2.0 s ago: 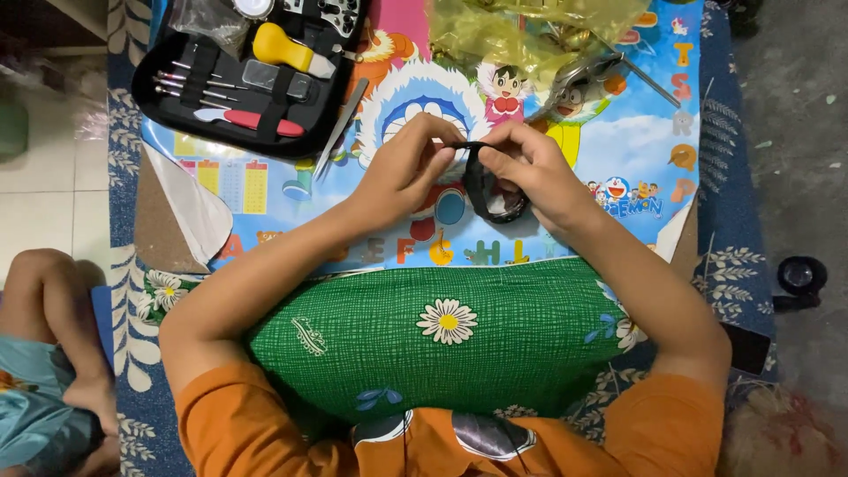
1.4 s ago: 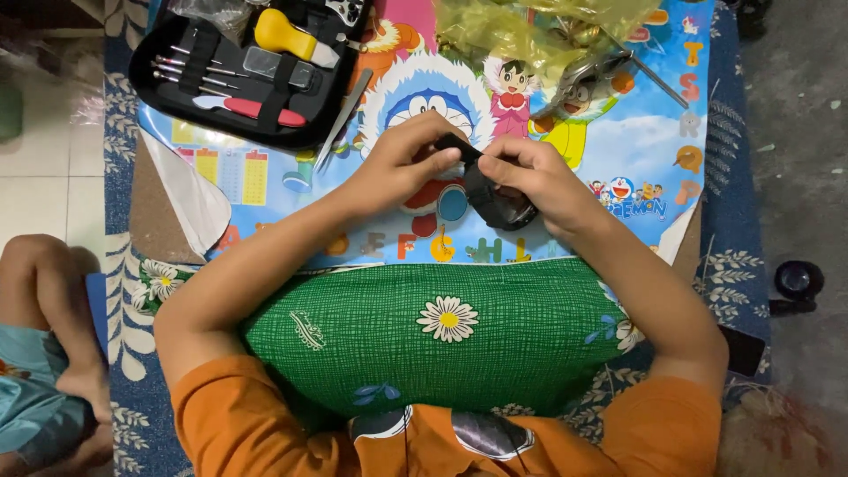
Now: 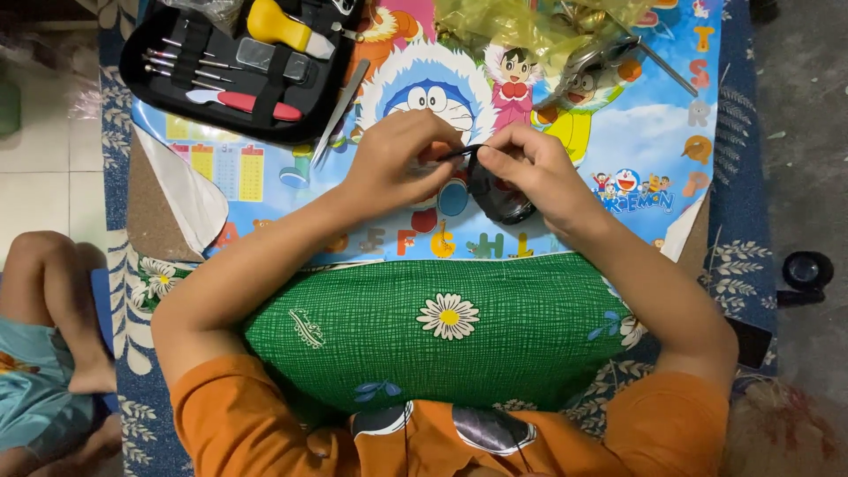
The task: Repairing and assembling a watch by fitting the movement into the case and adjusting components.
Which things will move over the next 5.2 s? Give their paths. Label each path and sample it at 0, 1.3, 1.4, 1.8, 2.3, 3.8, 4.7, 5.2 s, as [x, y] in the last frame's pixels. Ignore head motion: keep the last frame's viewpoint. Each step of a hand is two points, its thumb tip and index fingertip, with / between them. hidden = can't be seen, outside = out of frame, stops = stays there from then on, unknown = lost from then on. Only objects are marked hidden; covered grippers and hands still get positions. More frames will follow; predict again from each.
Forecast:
left hand: [457, 157]/[460, 145] [461, 149]/[450, 150] [460, 147]/[447, 149] [472, 162]/[454, 161] [473, 172]/[467, 170] [469, 155]/[468, 152] [465, 174]/[467, 157] [472, 159]/[468, 153]
right hand: [480, 156]/[478, 160] [476, 155]/[474, 152] [475, 158]/[474, 152] [483, 155]/[480, 149] [498, 155]/[485, 150] [487, 162]/[475, 158] [492, 164]/[478, 161] [491, 157]/[475, 162]

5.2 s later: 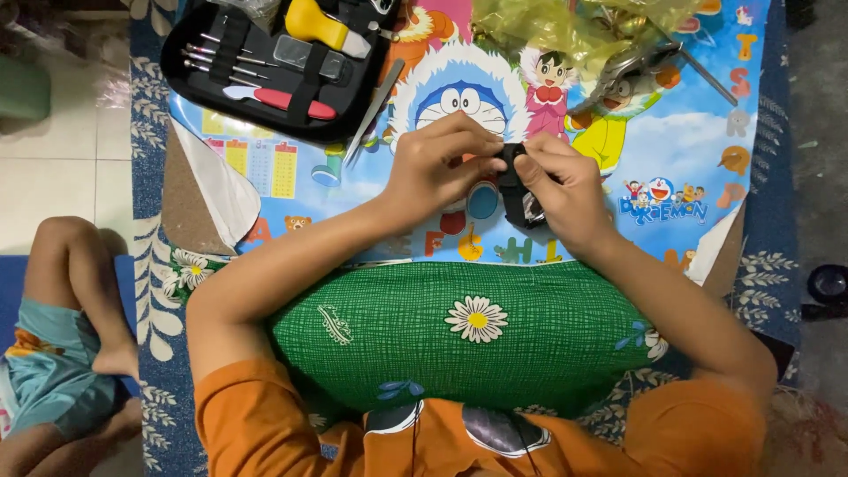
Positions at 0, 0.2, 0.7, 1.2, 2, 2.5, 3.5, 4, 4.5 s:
black wristwatch: [521, 187] [516, 188] [524, 180] [521, 176] [513, 183] [515, 193] [515, 172] [513, 184] [498, 175]
left hand: [502, 158]/[499, 152] [501, 157]/[497, 151] [491, 160]/[496, 151] [480, 153]/[496, 172] [504, 166]/[499, 131] [497, 178]/[491, 180] [487, 158]/[496, 151] [503, 179]/[507, 151] [492, 174]/[505, 173]
right hand: [521, 156]/[502, 161] [522, 158]/[503, 165] [508, 178]/[512, 145] [506, 179]/[510, 144] [503, 189]/[509, 149] [507, 195]/[506, 157] [504, 173]/[512, 132] [498, 189]/[506, 148] [498, 182]/[493, 140]

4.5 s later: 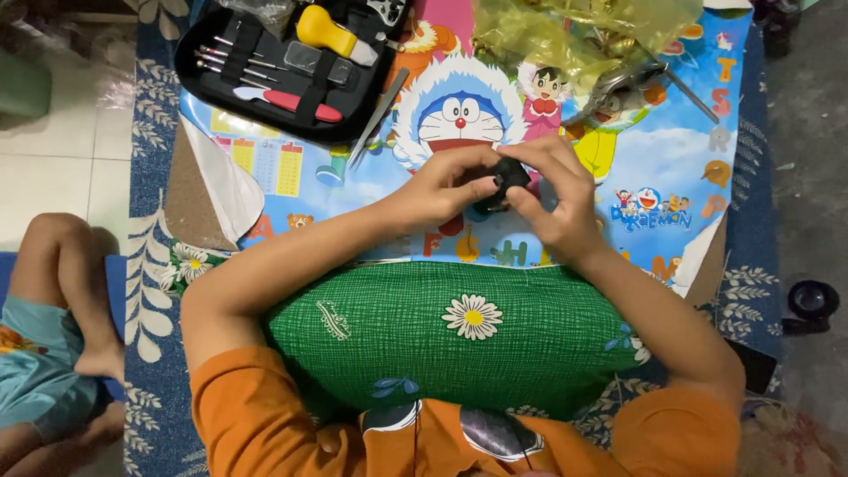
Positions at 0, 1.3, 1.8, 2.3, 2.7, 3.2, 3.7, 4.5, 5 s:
black wristwatch: [504, 184] [507, 196] [506, 193] [505, 185] [496, 179] [496, 169] [515, 158] [505, 162] [505, 161]
left hand: [498, 183]/[510, 183] [512, 206]/[510, 194] [512, 203]/[508, 185] [508, 194]/[509, 183] [502, 187]/[506, 177] [495, 183]/[508, 169] [507, 174]/[520, 165] [490, 169]/[501, 143] [487, 165]/[482, 173]
right hand: [504, 190]/[500, 151] [529, 188]/[521, 173] [531, 183]/[544, 171] [535, 173]/[530, 172] [522, 162]/[518, 163] [509, 179]/[511, 169] [526, 166]/[527, 174] [528, 163]/[528, 165] [521, 174]/[507, 146]

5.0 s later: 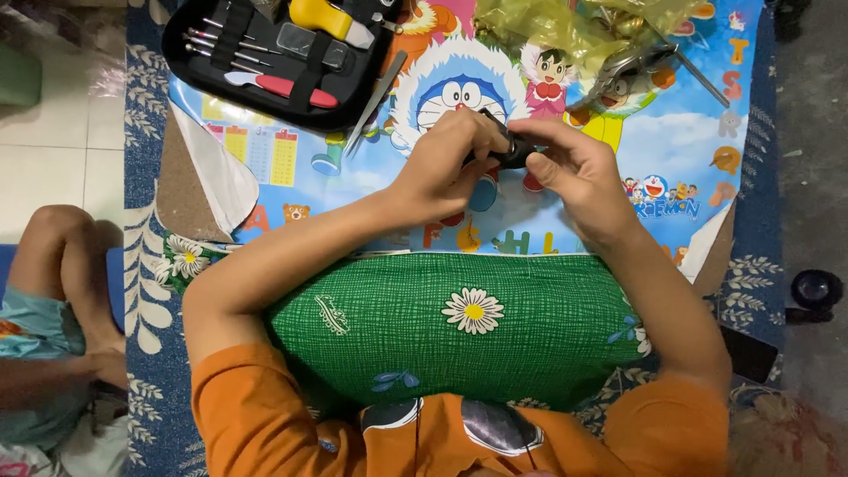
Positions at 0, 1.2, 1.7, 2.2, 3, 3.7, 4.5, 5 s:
black wristwatch: [510, 146] [513, 137] [503, 176] [504, 171] [495, 172] [489, 166] [489, 184] [488, 182]
left hand: [492, 150]/[486, 159] [510, 172]/[516, 137] [502, 200]/[514, 170] [512, 187]/[508, 182] [501, 177]/[498, 184] [477, 163]/[498, 169] [484, 181]/[495, 188] [477, 177]/[501, 184]
right hand: [527, 160]/[513, 130] [535, 149]/[541, 138] [533, 166]/[532, 156] [532, 161]/[525, 156] [527, 174]/[518, 158] [511, 186]/[519, 140] [503, 205]/[514, 158] [514, 182]/[519, 149]

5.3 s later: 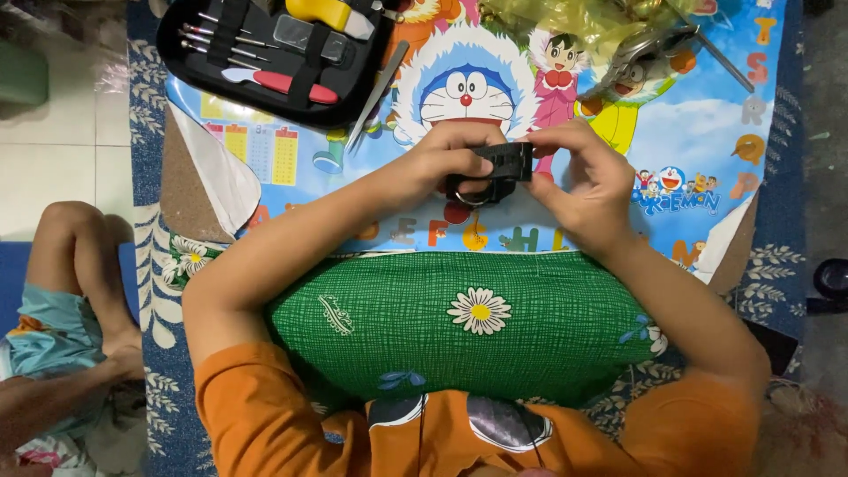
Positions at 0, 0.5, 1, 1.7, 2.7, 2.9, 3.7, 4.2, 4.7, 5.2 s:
black wristwatch: [490, 172] [501, 168] [503, 143] [508, 158] [499, 159] [498, 170] [493, 169] [489, 180] [484, 174] [481, 146]
left hand: [481, 170]/[502, 175] [486, 178]/[505, 179] [497, 152]/[514, 142] [509, 176]/[514, 156] [483, 164]/[513, 154] [488, 172]/[507, 172] [476, 169]/[509, 164] [456, 167]/[496, 171] [455, 164]/[496, 166] [459, 114]/[501, 120]
right hand: [522, 171]/[530, 141] [517, 190]/[534, 148] [523, 184]/[541, 137] [531, 160]/[546, 130] [520, 167]/[533, 137] [503, 178]/[563, 109] [510, 181]/[507, 134] [508, 202]/[503, 178] [513, 195]/[505, 168] [497, 170]/[498, 133]

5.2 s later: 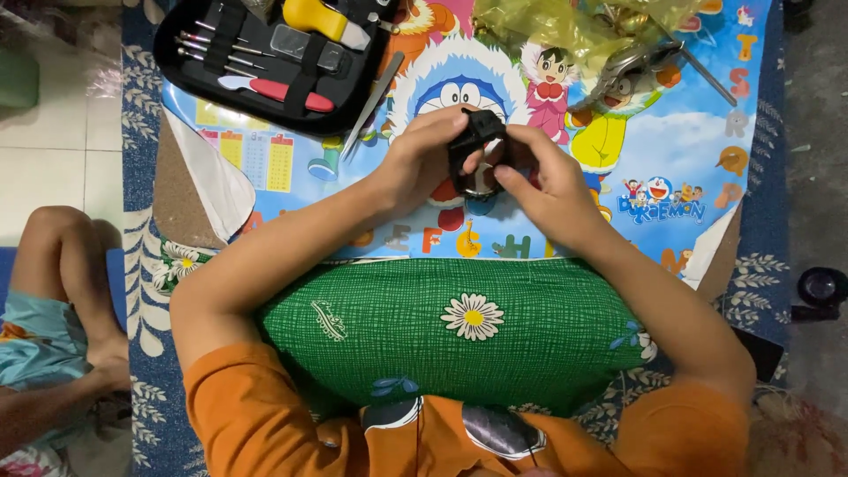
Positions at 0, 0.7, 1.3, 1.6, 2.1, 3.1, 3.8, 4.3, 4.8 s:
black wristwatch: [478, 154] [488, 161] [490, 157] [492, 155] [506, 152] [516, 134] [519, 148] [521, 152] [511, 157]
left hand: [457, 122]/[497, 128] [476, 179]/[503, 160] [454, 132]/[483, 150] [474, 131]/[485, 158] [467, 128]/[490, 140] [487, 152]/[477, 92] [500, 165]/[499, 112] [503, 168]/[506, 114] [505, 167]/[507, 116]
right hand: [494, 177]/[494, 141] [500, 175]/[498, 149] [510, 173]/[514, 154] [505, 179]/[511, 160] [527, 166]/[533, 148] [543, 133]/[542, 122] [555, 145]/[551, 110] [549, 153]/[555, 113] [532, 162]/[525, 133]

